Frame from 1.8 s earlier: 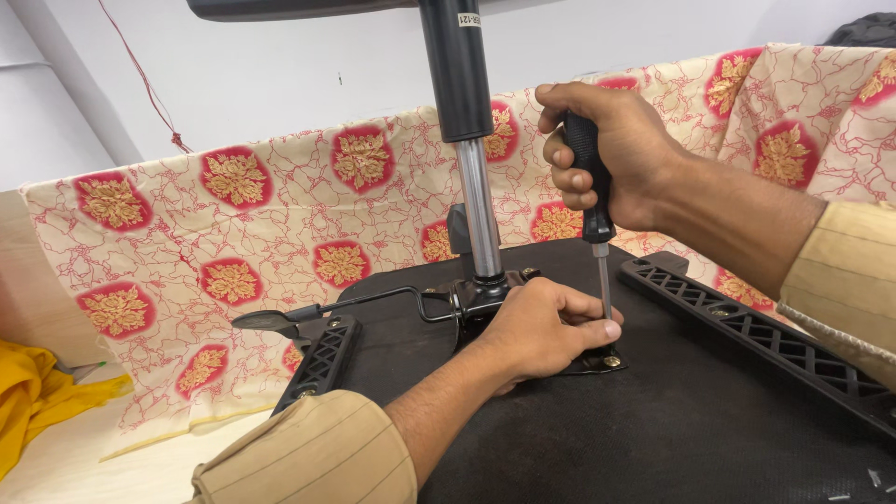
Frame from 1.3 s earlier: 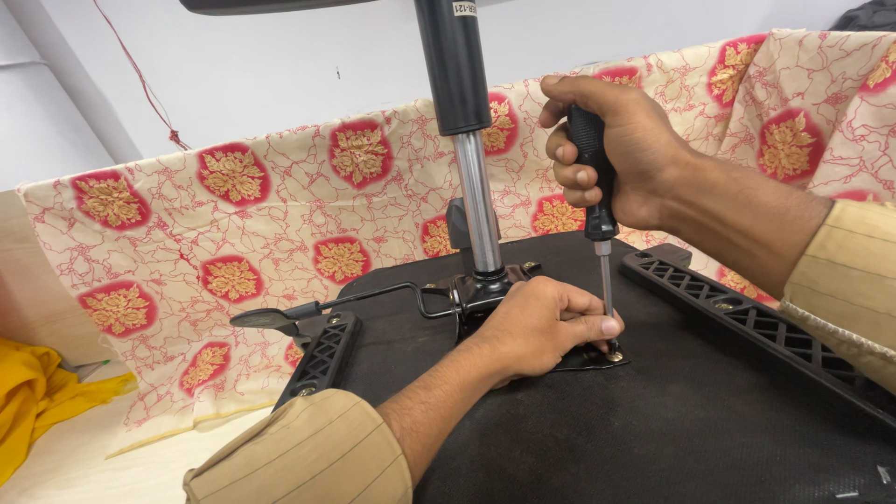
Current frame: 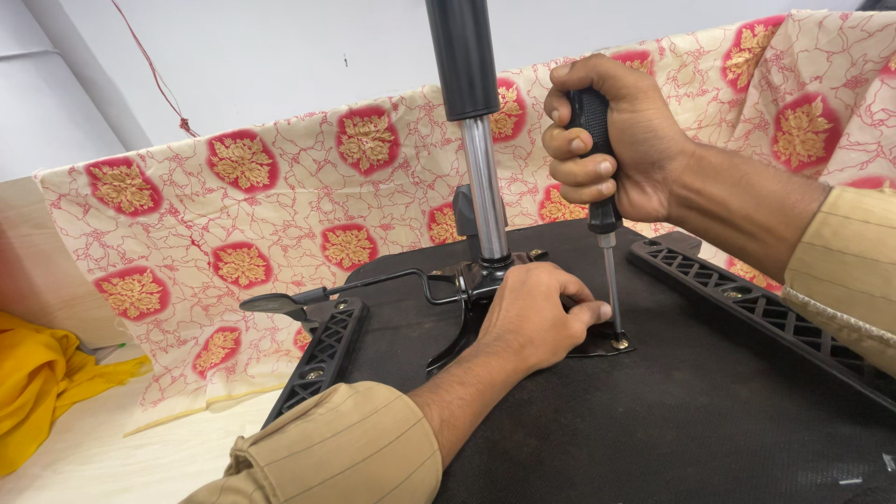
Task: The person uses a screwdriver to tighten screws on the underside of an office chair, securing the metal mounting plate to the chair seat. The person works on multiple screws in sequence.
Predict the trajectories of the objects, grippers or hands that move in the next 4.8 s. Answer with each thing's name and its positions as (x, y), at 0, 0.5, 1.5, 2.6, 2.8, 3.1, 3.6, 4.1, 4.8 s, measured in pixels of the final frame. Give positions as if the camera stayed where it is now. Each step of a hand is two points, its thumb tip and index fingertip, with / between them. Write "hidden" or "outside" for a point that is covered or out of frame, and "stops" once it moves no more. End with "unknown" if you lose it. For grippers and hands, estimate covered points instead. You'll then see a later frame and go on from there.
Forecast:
black-handled screwdriver: (603, 209) (610, 202) (603, 209) (625, 211) (616, 211) (610, 213) stops
left hand: (605, 311)/(592, 309) (615, 323)/(597, 316) (601, 323)/(594, 315) (607, 326)/(589, 323) (607, 328)/(587, 328) (607, 326)/(587, 322) (600, 317)/(596, 295) (581, 294)/(567, 281) (584, 329)/(559, 301)
right hand: (560, 79)/(576, 114) (577, 71)/(583, 107) (567, 63)/(576, 95) (609, 74)/(604, 98) (583, 79)/(582, 103) (571, 79)/(574, 100) (579, 77)/(584, 100) (575, 85)/(577, 110) (575, 91)/(572, 107)

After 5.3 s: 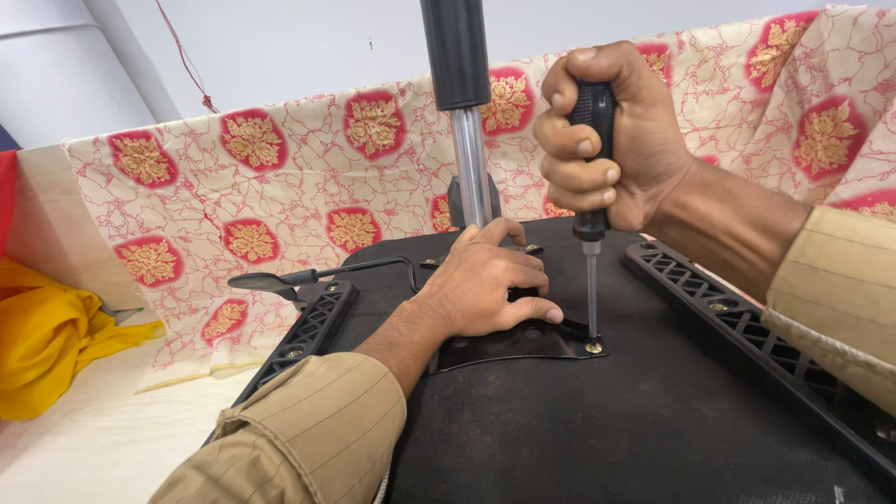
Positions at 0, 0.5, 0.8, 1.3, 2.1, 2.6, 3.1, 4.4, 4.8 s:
black-handled screwdriver: (591, 214) (575, 206) (590, 206) (585, 213) (573, 216) (566, 216) (577, 213) stops
right hand: (577, 57)/(570, 105) (557, 65)/(538, 96) (580, 59)/(564, 92) (559, 58)/(541, 101) (529, 65)/(528, 107) (545, 68)/(520, 106) (549, 58)/(539, 108) (543, 57)/(533, 97) (545, 53)/(537, 98)

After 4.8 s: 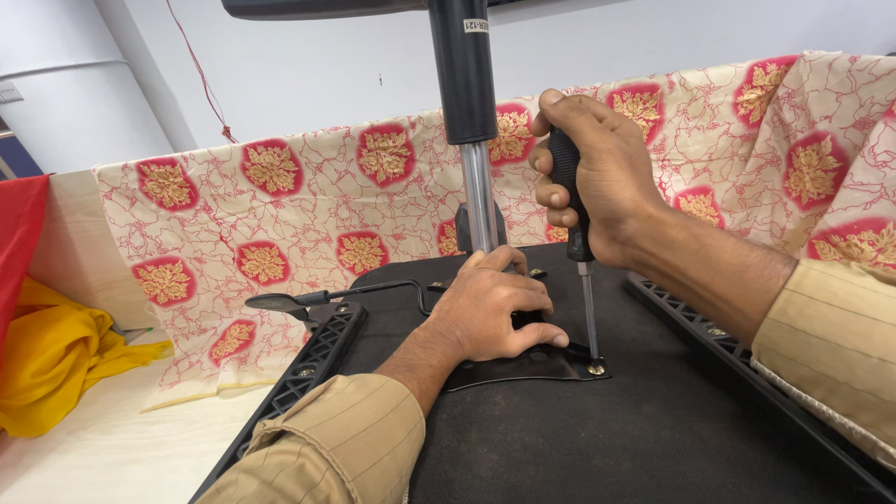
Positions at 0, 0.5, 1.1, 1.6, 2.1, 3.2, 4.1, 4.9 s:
black-handled screwdriver: (578, 241) (574, 241) (573, 235) (574, 232) (555, 237) (548, 240) (546, 238) (554, 243)
right hand: (548, 98)/(541, 137) (546, 105)/(533, 132) (555, 92)/(534, 133) (550, 100)/(535, 132) (523, 105)/(501, 143) (513, 106)/(480, 141) (507, 102)/(485, 143) (530, 98)/(523, 140)

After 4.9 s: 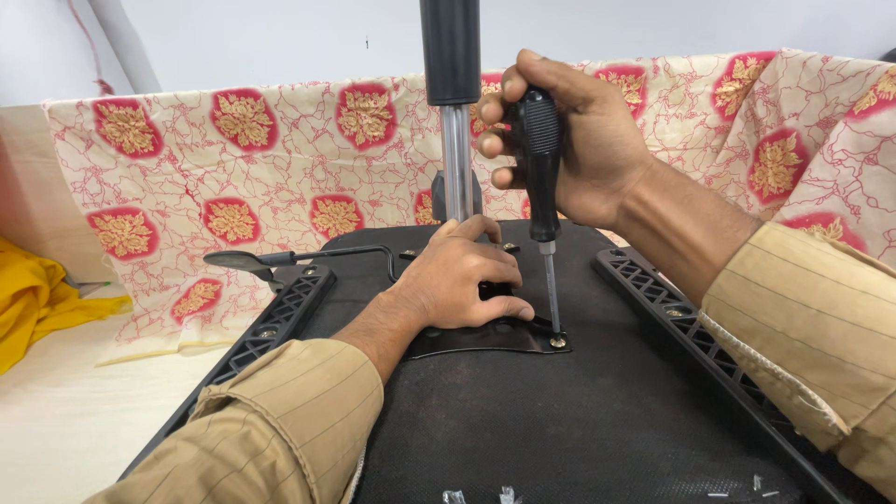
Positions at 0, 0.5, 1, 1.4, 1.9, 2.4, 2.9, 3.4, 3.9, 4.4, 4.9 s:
black-handled screwdriver: (543, 214) (546, 206) (551, 199) (551, 201) (552, 201) (566, 196) (552, 199) (554, 198) (553, 202) (551, 200) (546, 205)
right hand: (532, 57)/(521, 102) (553, 49)/(509, 82) (562, 41)/(518, 76) (533, 56)/(516, 86) (538, 60)/(519, 90) (560, 57)/(547, 86) (537, 59)/(523, 90) (537, 54)/(522, 83) (541, 58)/(520, 83) (540, 51)/(527, 79) (523, 45)/(513, 76)

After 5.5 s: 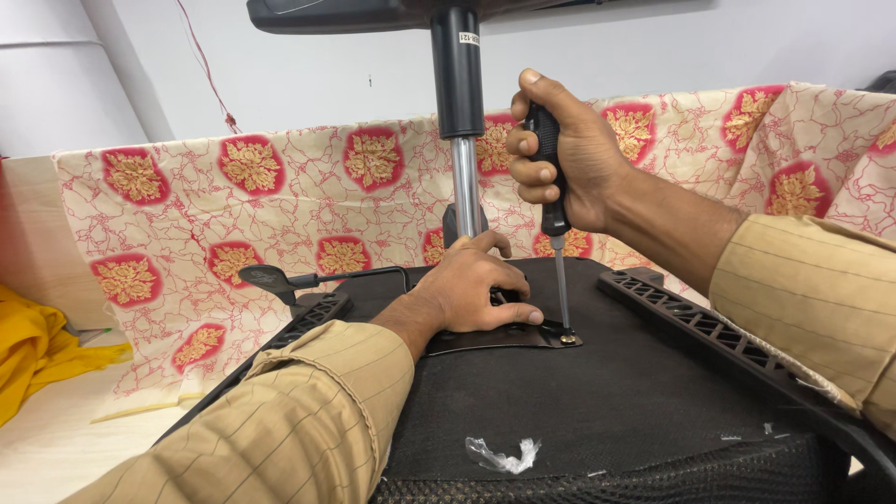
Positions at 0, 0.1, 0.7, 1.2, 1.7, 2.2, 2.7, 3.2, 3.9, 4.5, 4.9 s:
right hand: (529, 78)/(524, 117) (522, 82)/(517, 117) (531, 89)/(517, 115) (521, 84)/(510, 113) (544, 86)/(525, 117) (536, 93)/(515, 122) (551, 70)/(534, 117) (559, 98)/(543, 115) (521, 81)/(520, 108) stops

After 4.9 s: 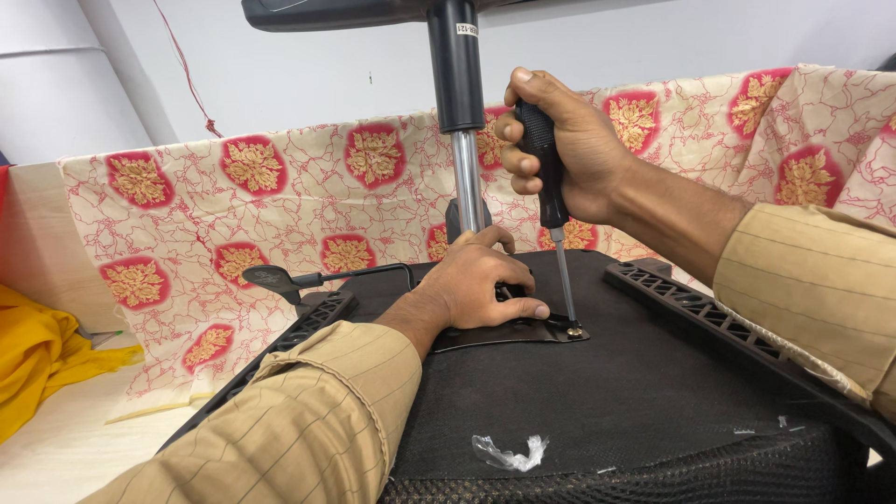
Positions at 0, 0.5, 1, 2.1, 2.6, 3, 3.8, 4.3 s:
right hand: (519, 71)/(512, 104) (518, 71)/(521, 107) (524, 76)/(513, 109) (542, 81)/(521, 105) (543, 66)/(531, 106) (541, 77)/(515, 111) (543, 76)/(522, 108) (567, 47)/(525, 108)

